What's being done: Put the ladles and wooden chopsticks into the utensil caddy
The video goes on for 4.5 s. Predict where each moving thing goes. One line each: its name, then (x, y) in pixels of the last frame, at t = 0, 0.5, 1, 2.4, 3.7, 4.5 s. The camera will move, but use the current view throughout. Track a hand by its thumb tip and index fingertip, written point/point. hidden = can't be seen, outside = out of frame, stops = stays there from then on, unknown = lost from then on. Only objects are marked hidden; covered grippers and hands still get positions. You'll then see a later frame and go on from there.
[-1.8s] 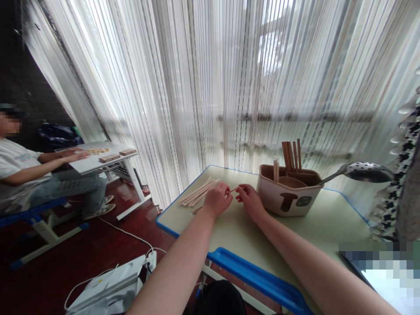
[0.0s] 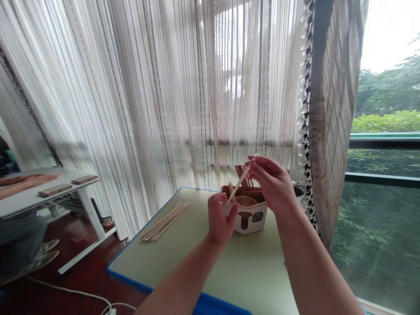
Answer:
wrapped pale wooden chopsticks: (239, 183) (252, 176) (249, 186) (232, 195) hidden hidden
left hand: (234, 205)/(227, 198) (229, 198)/(230, 197) (226, 202)/(226, 197) (221, 197)/(223, 190) (177, 211)/(177, 205) (185, 214)/(185, 209)
right hand: (253, 166)/(251, 159) (278, 157)/(277, 151) (262, 162)/(263, 156) (232, 188)/(229, 188) (196, 221)/(195, 216) (199, 221)/(199, 213)

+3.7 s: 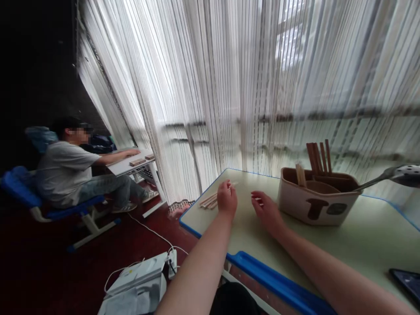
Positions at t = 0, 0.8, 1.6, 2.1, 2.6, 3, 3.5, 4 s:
wrapped pale wooden chopsticks: hidden hidden hidden (224, 195) (225, 194) (228, 192) (246, 190) (252, 192)
left hand: (232, 187)/(231, 182) (239, 191)/(238, 186) (230, 194)/(230, 190) (225, 190)/(226, 192) (226, 191)/(226, 192) (232, 190)/(233, 190) (247, 192)/(250, 188) (247, 192)/(251, 190)
right hand: (253, 199)/(251, 195) (255, 199)/(252, 192) (260, 201)/(258, 194) (260, 201)/(258, 196) (261, 201)/(258, 197) (261, 198)/(262, 191) (265, 197)/(266, 188) (270, 197)/(265, 194)

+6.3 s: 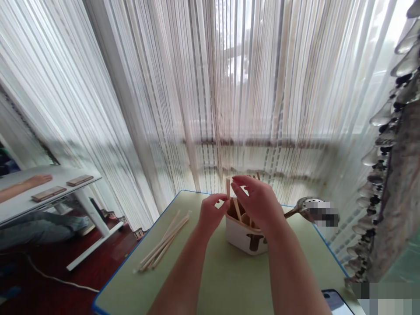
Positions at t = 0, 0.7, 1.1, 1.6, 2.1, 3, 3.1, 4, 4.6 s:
wrapped pale wooden chopsticks: (228, 192) (229, 200) (231, 207) (231, 209) (230, 209) (230, 200) stops
left hand: (228, 201)/(230, 199) (230, 207)/(233, 203) (230, 206)/(233, 203) (229, 206)/(230, 208) (228, 204)/(229, 202) (206, 197)/(209, 193) (195, 201)/(196, 195) (163, 245)/(163, 245) (168, 245)/(170, 242)
right hand: (235, 184)/(232, 180) (239, 183)/(237, 180) (230, 191)/(225, 191) (227, 196)/(222, 193) (233, 187)/(224, 193) (246, 185)/(235, 174) (232, 194)/(221, 180) (180, 243)/(181, 234) (184, 225)/(184, 224)

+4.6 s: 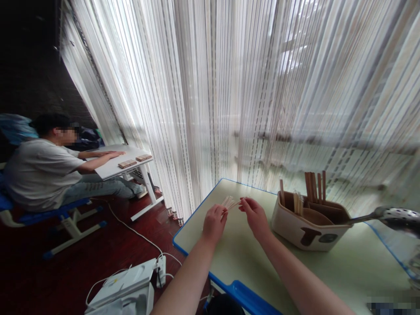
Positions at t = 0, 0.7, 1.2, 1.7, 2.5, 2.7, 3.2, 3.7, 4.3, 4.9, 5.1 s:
wrapped pale wooden chopsticks: (230, 207) (266, 194) (295, 186) (299, 187) (294, 197) (292, 196) (288, 196) (284, 198) (285, 197) (288, 196) (290, 198)
left hand: (226, 213)/(227, 211) (263, 196)/(265, 193) (290, 192)/(293, 186) (293, 195)/(294, 192) (295, 201)/(295, 200) (294, 199)/(293, 195) (290, 200)/(290, 196) (288, 200)/(289, 198) (289, 204)/(284, 190) (283, 197)/(287, 191) (286, 196)/(287, 194)
right hand: (243, 200)/(240, 200) (284, 190)/(279, 186) (314, 184)/(309, 179) (322, 181)/(316, 178) (311, 184)/(303, 181) (304, 183)/(299, 182) (297, 185)/(292, 180) (293, 187)/(287, 186) (299, 178)/(285, 179) (307, 177)/(287, 183) (303, 183)/(289, 189)

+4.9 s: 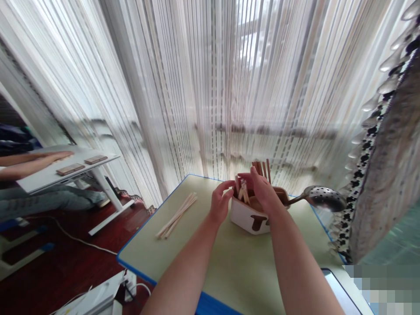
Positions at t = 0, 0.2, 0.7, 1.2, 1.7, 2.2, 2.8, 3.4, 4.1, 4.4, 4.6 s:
wrapped pale wooden chopsticks: hidden hidden hidden hidden hidden hidden hidden (178, 212) (187, 195) (185, 195) (190, 198)
left hand: (232, 190)/(236, 183) (234, 189)/(237, 186) (242, 195)/(243, 194) (237, 189)/(237, 186) (237, 191)/(235, 188) (205, 183)/(201, 179) (189, 205)/(187, 201) (186, 208)/(184, 206) (188, 197)/(191, 192) (186, 199)/(188, 193) (192, 202)/(192, 195)
right hand: (251, 168)/(237, 175) (247, 174)/(238, 181) (244, 183)/(237, 182) (246, 182)/(241, 177) (247, 181)/(241, 177) (245, 176)/(241, 167) (195, 212)/(195, 208) (201, 209)/(202, 205) (196, 190)/(197, 185) (189, 185)/(189, 179) (195, 184)/(194, 180)

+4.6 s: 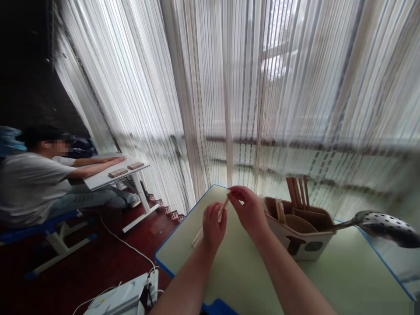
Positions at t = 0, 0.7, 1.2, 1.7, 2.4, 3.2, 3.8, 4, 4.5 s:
wrapped pale wooden chopsticks: (223, 208) (269, 193) (306, 187) (283, 201) (288, 201) (282, 200) (272, 200) (271, 195) (271, 194)
left hand: (223, 212)/(223, 205) (262, 201)/(265, 193) (275, 185)/(277, 181) (279, 192)/(280, 191) (289, 192)/(292, 193) (278, 195)/(277, 196) (271, 191)/(270, 186) (270, 187)/(268, 181) (270, 179)/(266, 175)
right hand: (230, 195)/(229, 192) (292, 182)/(291, 173) (343, 180)/(349, 166) (286, 184)/(279, 174) (302, 190)/(292, 176) (283, 186)/(275, 178) (276, 196)/(269, 194) (275, 197)/(269, 193) (275, 203)/(269, 203)

